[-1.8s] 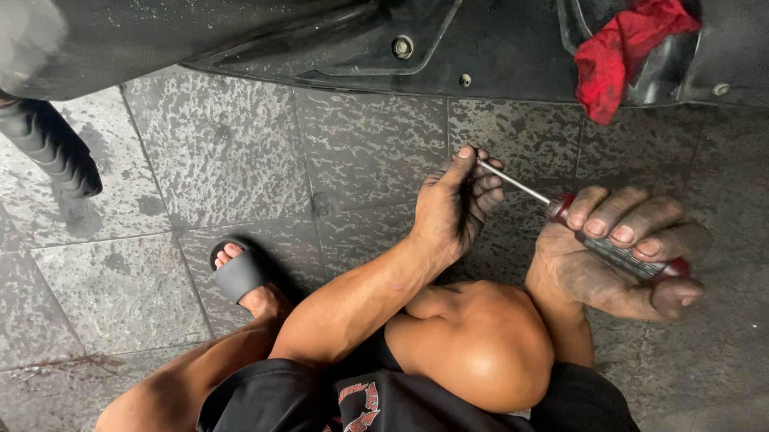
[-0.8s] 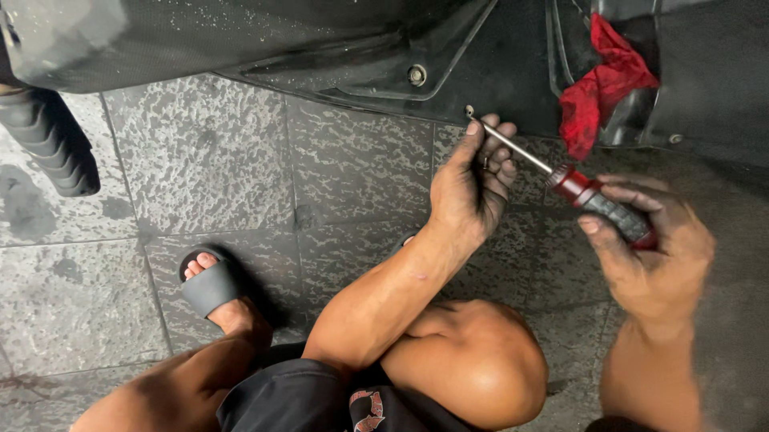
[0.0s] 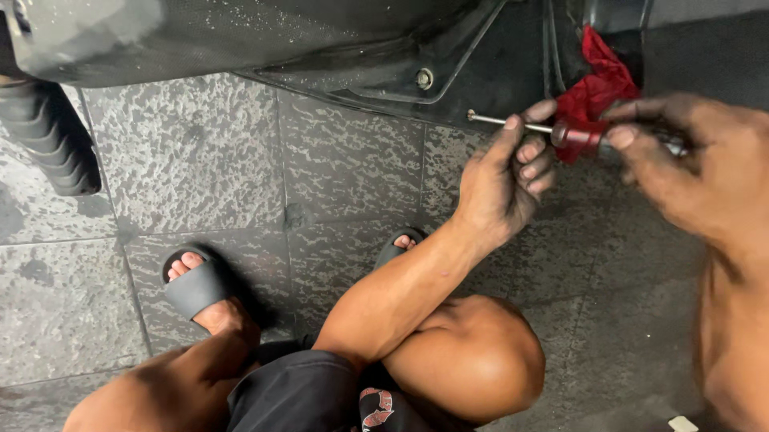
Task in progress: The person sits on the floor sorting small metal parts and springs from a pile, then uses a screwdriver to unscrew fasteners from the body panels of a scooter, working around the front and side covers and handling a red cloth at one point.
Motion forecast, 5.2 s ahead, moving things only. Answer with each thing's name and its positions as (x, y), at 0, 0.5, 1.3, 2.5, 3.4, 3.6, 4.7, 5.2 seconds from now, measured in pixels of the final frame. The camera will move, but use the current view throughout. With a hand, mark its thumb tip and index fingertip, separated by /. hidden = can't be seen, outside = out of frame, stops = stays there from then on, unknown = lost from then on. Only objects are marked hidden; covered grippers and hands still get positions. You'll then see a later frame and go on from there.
red and black handled screwdriver: (573, 136) (575, 133) (593, 112) (601, 117) (623, 91) (630, 84) (707, 141) (506, 169)
small metal screw: (471, 115) (473, 115) (465, 114) (466, 114) (494, 109) (503, 106) (513, 107) hidden
left hand: (512, 124)/(546, 116) (507, 112)/(527, 111) (468, 101)/(423, 99) (484, 92)/(460, 144) (367, 113)/(418, 88) (369, 114)/(414, 89) (329, 131)/(382, 91) (349, 136)/(397, 83)
right hand: (609, 133)/(619, 112) (644, 144)/(661, 101) (644, 110)/(682, 53) (645, 117)/(664, 64) (655, 107)/(711, 63) (679, 108)/(727, 52) (714, 142)/(707, 119) (470, 176)/(474, 153)

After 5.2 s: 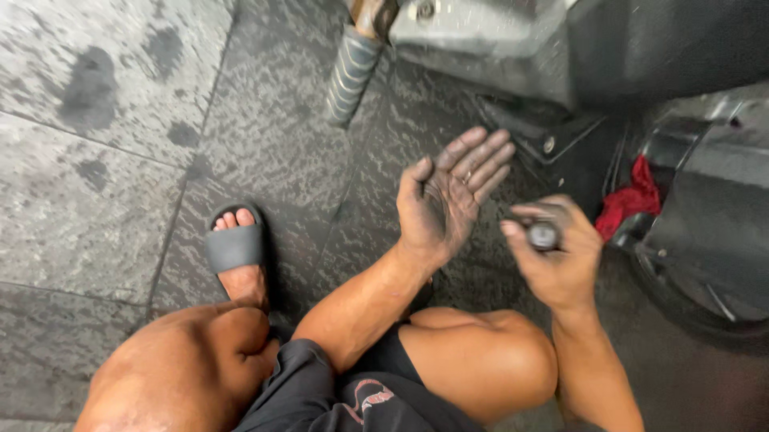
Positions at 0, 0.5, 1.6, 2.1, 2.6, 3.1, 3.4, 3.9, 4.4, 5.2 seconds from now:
red and black handled screwdriver: (542, 234) (525, 151) (337, 220) hidden (634, 287) (462, 323) (410, 179) (399, 148) (396, 147) (394, 156)
left hand: (427, 161)/(481, 136) (484, 123)/(499, 105) (220, 134)/(258, 150) unknown
right hand: (509, 230)/(521, 212) (494, 139)/(499, 124) (378, 286)/(305, 168) unknown

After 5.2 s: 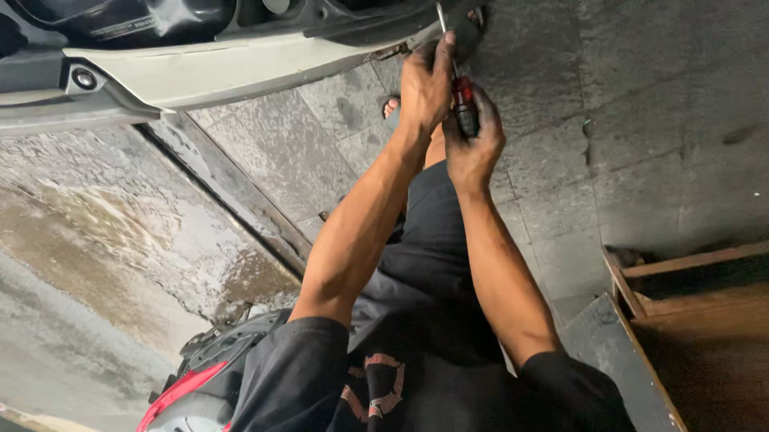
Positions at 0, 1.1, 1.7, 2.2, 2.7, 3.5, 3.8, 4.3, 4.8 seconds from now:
red and black handled screwdriver: (461, 86) (467, 87) (469, 90) (475, 92) (480, 93) (519, 85) (525, 83) (550, 79) (549, 79)
left hand: (448, 27)/(457, 31) (458, 27)/(457, 42) (453, 35)/(463, 45) (463, 30)/(464, 43) (458, 29)/(464, 34) (480, 5)/(496, 7) outside/(503, 1) outside outside
right hand: (474, 111)/(473, 91) (467, 124)/(478, 104) (487, 112)/(473, 107) (475, 123)/(488, 103) (499, 114)/(482, 108) (523, 102)/(527, 90) (519, 112)/(538, 79) (580, 100)/(566, 92) (561, 106)/(570, 87)

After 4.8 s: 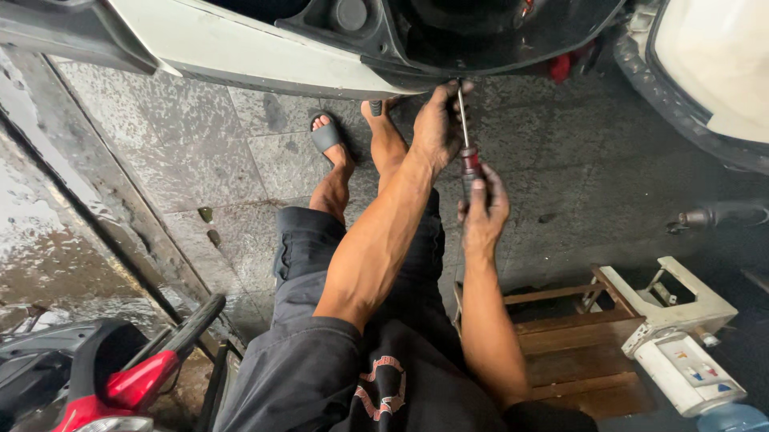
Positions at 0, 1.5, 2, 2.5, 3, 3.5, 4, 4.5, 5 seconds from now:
red and black handled screwdriver: (470, 158) (537, 40) (558, 29) (581, 8) (583, 5) (575, 13) (559, 14) (572, 26) (565, 36)
left hand: (454, 84)/(468, 89) (472, 29)/(500, 9) (505, 3)/outside outside outside outside (509, 11)/(544, 8) (405, 123)/(419, 127) (325, 212)/(333, 207)
right hand: (476, 182)/(480, 168) (544, 55)/(561, 10) (588, 36)/outside (624, 18)/outside (616, 30)/outside (614, 51)/outside (607, 10)/outside (595, 16)/outside (581, 66)/(605, 18)

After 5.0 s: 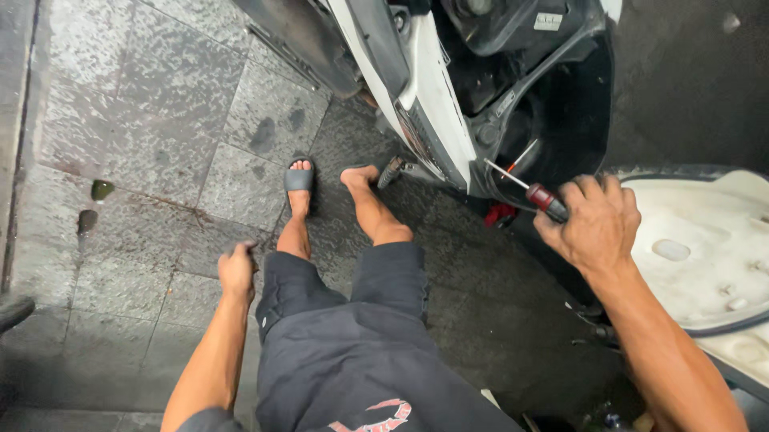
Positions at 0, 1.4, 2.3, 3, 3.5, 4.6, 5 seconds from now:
red and black handled screwdriver: (537, 194) (391, 289) (386, 216) stops
left hand: (245, 245)/(254, 243) (394, 216)/(405, 213) (407, 172)/(405, 161) (413, 175)/(407, 173) (403, 177)/(393, 183) (411, 176)/(394, 185) (414, 171)/(394, 179)
right hand: (540, 216)/(562, 196) (383, 303)/(391, 299) (378, 226)/(380, 229) (381, 224)/(379, 225) (380, 242)/(380, 226) (376, 244)/(383, 235) (375, 251)/(378, 239)

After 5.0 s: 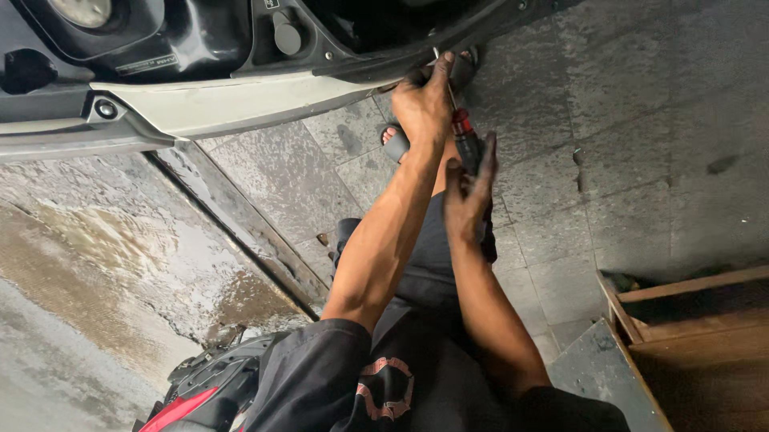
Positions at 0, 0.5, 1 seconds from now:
left hand: (446, 51)/(442, 77) (430, 72)/(432, 85) (298, 253)/(305, 263)
right hand: (473, 164)/(485, 142) (444, 143)/(473, 129) (454, 145)/(479, 137)

